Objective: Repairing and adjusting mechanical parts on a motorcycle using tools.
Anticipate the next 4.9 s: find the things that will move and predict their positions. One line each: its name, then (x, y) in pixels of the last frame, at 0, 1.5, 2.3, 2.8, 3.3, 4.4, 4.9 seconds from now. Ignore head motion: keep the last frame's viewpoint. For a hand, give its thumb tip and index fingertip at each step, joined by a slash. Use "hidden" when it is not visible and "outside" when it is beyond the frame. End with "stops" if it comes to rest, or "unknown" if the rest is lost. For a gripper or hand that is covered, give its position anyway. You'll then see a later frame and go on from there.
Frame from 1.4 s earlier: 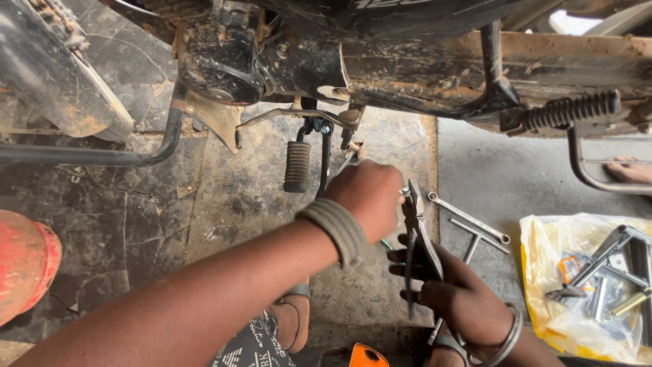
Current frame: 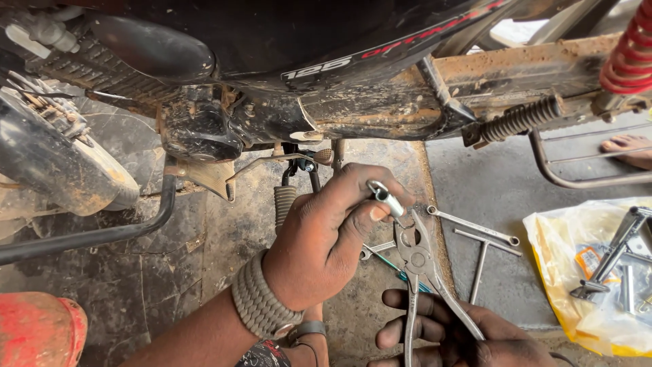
steel combination pliers: (422, 271) (422, 287) (367, 316) hidden hidden hidden hidden
silver hooked stand spring: (386, 199) (400, 227) (348, 273) (330, 182) hidden hidden hidden
left hand: (384, 204)/(395, 188) (390, 235)/(412, 209) (359, 255)/(351, 251) (293, 198)/(296, 195) (275, 189)/(277, 185) (295, 167)/(301, 165) (298, 174)/(297, 175)
right hand: (464, 351)/(390, 300) outside/(396, 314) (373, 314)/(378, 294) (332, 191)/(333, 186) (306, 179)/(309, 178) (327, 170)/(323, 164) (324, 184)/(330, 181)

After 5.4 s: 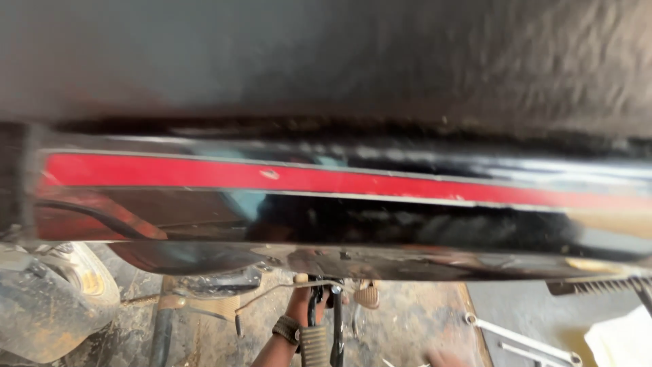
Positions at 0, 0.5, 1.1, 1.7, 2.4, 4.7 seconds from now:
teal-handled screwdriver: hidden (381, 337) (371, 322) (361, 305) hidden hidden
left hand: (324, 287)/(329, 287) (325, 285)/(331, 275) (330, 308)/(324, 294) (331, 319)/(327, 313) (312, 308)/(320, 305) outside
right hand: (408, 353)/(416, 337) outside/(392, 344) (388, 332)/(386, 322) (382, 346)/(382, 340) (348, 322)/(344, 321) outside

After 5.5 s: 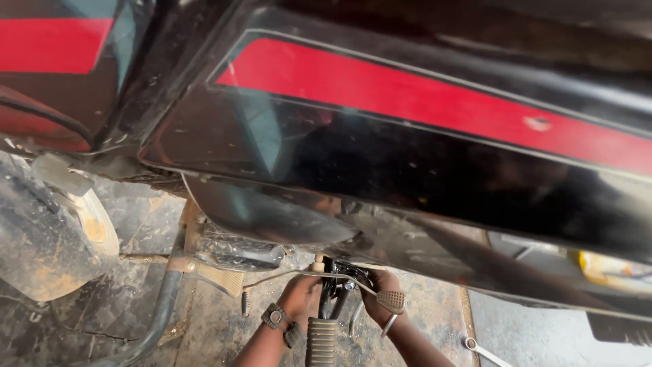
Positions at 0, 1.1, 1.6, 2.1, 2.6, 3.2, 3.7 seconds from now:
teal-handled screwdriver: hidden outside outside (394, 312) (385, 305) (376, 297) (362, 306)
left hand: (321, 282)/(329, 273) (341, 276)/(338, 275) (349, 273)/(345, 267) (352, 272)/(349, 261) (350, 296)/(337, 278) (332, 300)/(328, 286) (323, 309)/(331, 297)
right hand: (356, 275)/(352, 270) (386, 331)/(386, 327) outside (399, 341)/(391, 316) (396, 311)/(376, 291) (374, 331)/(375, 337) (336, 332)/(350, 337)

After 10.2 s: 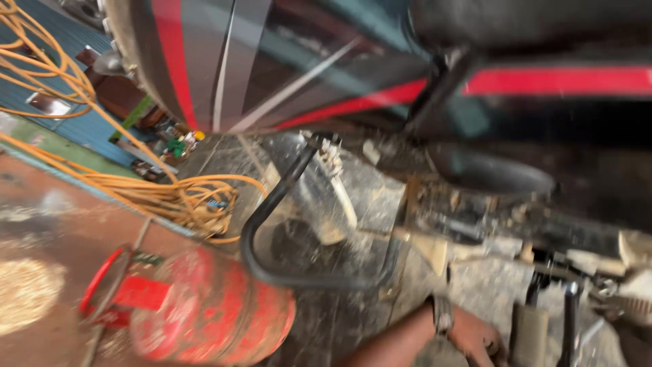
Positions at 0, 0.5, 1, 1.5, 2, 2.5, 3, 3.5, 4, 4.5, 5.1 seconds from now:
left hand: (490, 365)/outside (554, 316)/(559, 308) (549, 304)/(548, 307) (556, 307)/(555, 307) (553, 310)/(553, 306) (553, 307)/(553, 308) (547, 305)/(548, 304) (545, 300)/(543, 302) (540, 310)/(540, 305) (539, 304)/(538, 309) (540, 308)/(537, 310)
right hand: (621, 317)/(624, 305) (624, 337)/(633, 331) (601, 330)/(602, 324) (605, 333)/(613, 324) (603, 335)/(609, 327) (602, 343)/(611, 340) (587, 337)/(588, 329) (587, 341)/(590, 333) (592, 337)/(600, 339) (585, 343)/(589, 339) (576, 345)/(580, 343)

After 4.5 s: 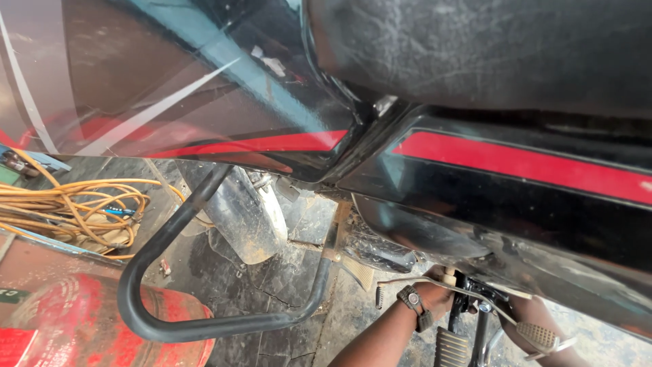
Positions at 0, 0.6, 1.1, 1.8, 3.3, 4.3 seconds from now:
left hand: (468, 280)/(468, 285) (469, 284)/(467, 286) (476, 294)/(474, 292) (462, 283)/(457, 284) (456, 290)/(453, 290) (491, 305)/(482, 299)
right hand: (502, 309)/(505, 305) (496, 312)/(498, 310) (512, 307)/(523, 283) (506, 289)/(489, 295) (490, 321)/(480, 302) (495, 334)/(497, 317)

